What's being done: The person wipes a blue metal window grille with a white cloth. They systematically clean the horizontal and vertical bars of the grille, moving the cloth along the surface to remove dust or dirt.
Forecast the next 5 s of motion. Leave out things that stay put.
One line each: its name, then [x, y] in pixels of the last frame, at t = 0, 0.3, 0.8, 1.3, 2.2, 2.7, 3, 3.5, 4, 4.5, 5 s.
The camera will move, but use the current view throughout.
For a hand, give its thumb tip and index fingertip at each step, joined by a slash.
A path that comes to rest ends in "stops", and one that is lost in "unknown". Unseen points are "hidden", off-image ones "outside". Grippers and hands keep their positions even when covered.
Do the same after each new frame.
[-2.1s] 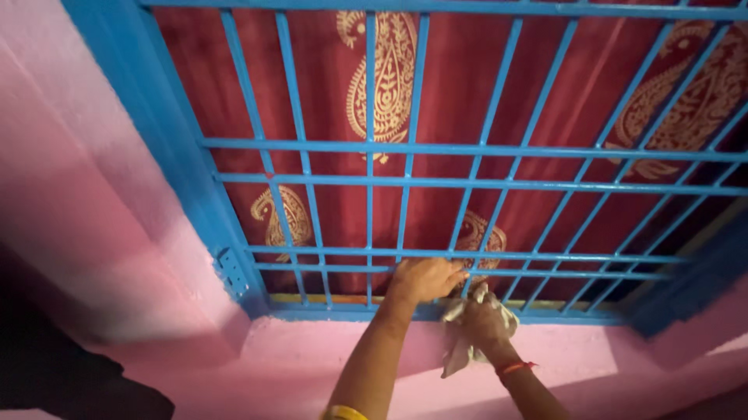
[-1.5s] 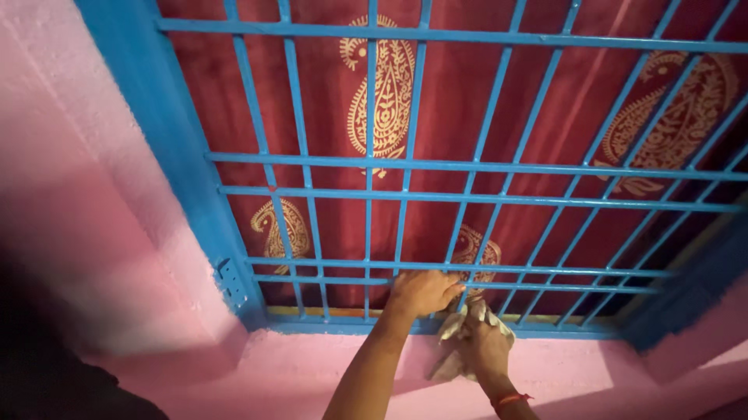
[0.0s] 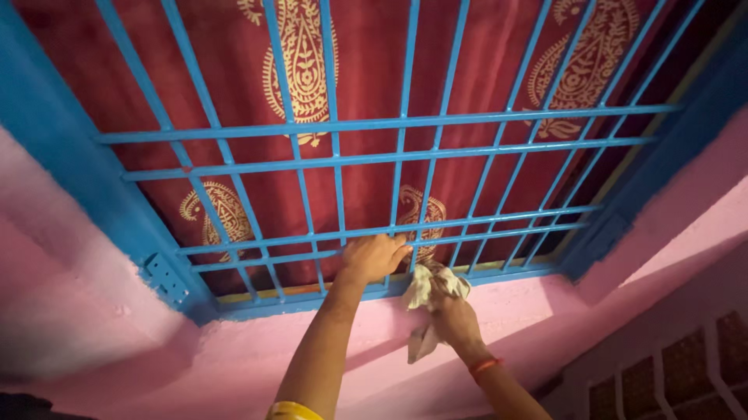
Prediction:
white cloth: [430, 297] [426, 299] [429, 302] [424, 301] [462, 295] [390, 293] [443, 287] [413, 280] [428, 283] [416, 281] [409, 290]
right hand: [437, 307]/[433, 278] [412, 289]/[421, 265] [411, 289]/[426, 268] [420, 293]/[413, 282] [476, 287]/[471, 281] [388, 302]/[376, 292] [452, 288]/[441, 276] [401, 300]/[406, 278] [432, 297]/[437, 290] [424, 288]/[424, 276] [420, 295]/[417, 284]

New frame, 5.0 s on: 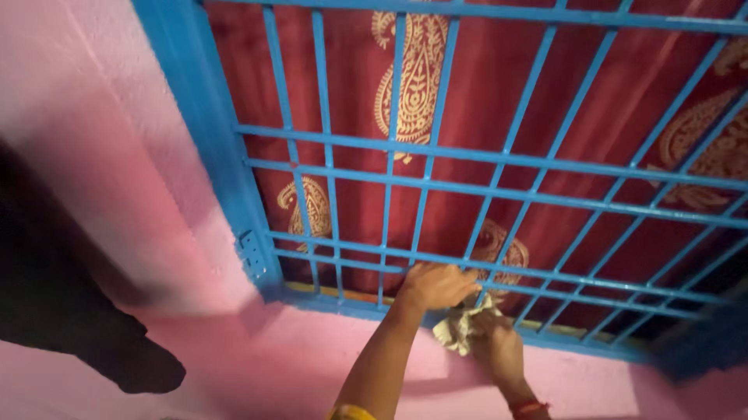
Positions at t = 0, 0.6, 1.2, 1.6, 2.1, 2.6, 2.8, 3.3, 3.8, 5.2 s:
left hand: [476, 288]/[470, 275] [463, 283]/[466, 264] [433, 291]/[437, 278] [450, 289]/[451, 285] [462, 301]/[458, 279] [460, 298]/[456, 279] [459, 297]/[455, 279] [457, 293]/[456, 278] [457, 291]/[457, 276] [451, 294]/[453, 280]
right hand: [474, 333]/[474, 321] [460, 326]/[470, 317] [470, 325]/[474, 329] [463, 322]/[474, 320] [452, 316]/[468, 309] [468, 320]/[479, 316] [467, 328]/[477, 321] [477, 318]/[479, 312] [480, 317]/[482, 313] [465, 324]/[479, 296]

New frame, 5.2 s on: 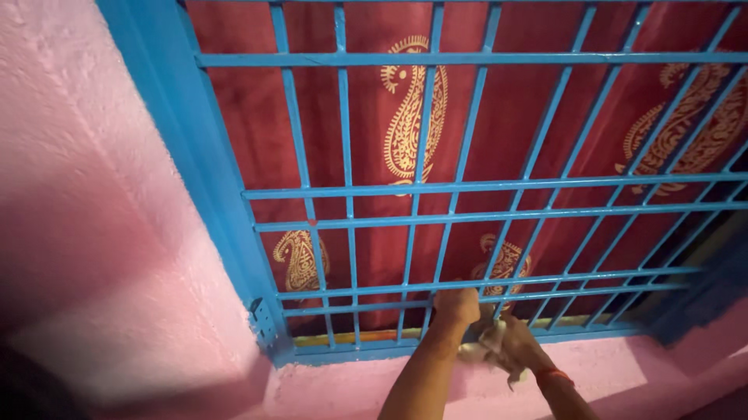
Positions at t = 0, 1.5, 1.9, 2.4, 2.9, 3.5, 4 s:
white cloth: [493, 344] [423, 368] [421, 371] [443, 371] [454, 354] [457, 364] [457, 362]
left hand: [468, 316]/[466, 302] [426, 309]/[426, 292] [427, 313]/[439, 293] [429, 305]/[434, 296] stops
right hand: [486, 343]/[491, 312] [426, 352]/[424, 332] [423, 369]/[425, 351] [457, 374]/[452, 358] [451, 361]/[463, 353] [458, 367]/[468, 334] [456, 366]/[473, 327]

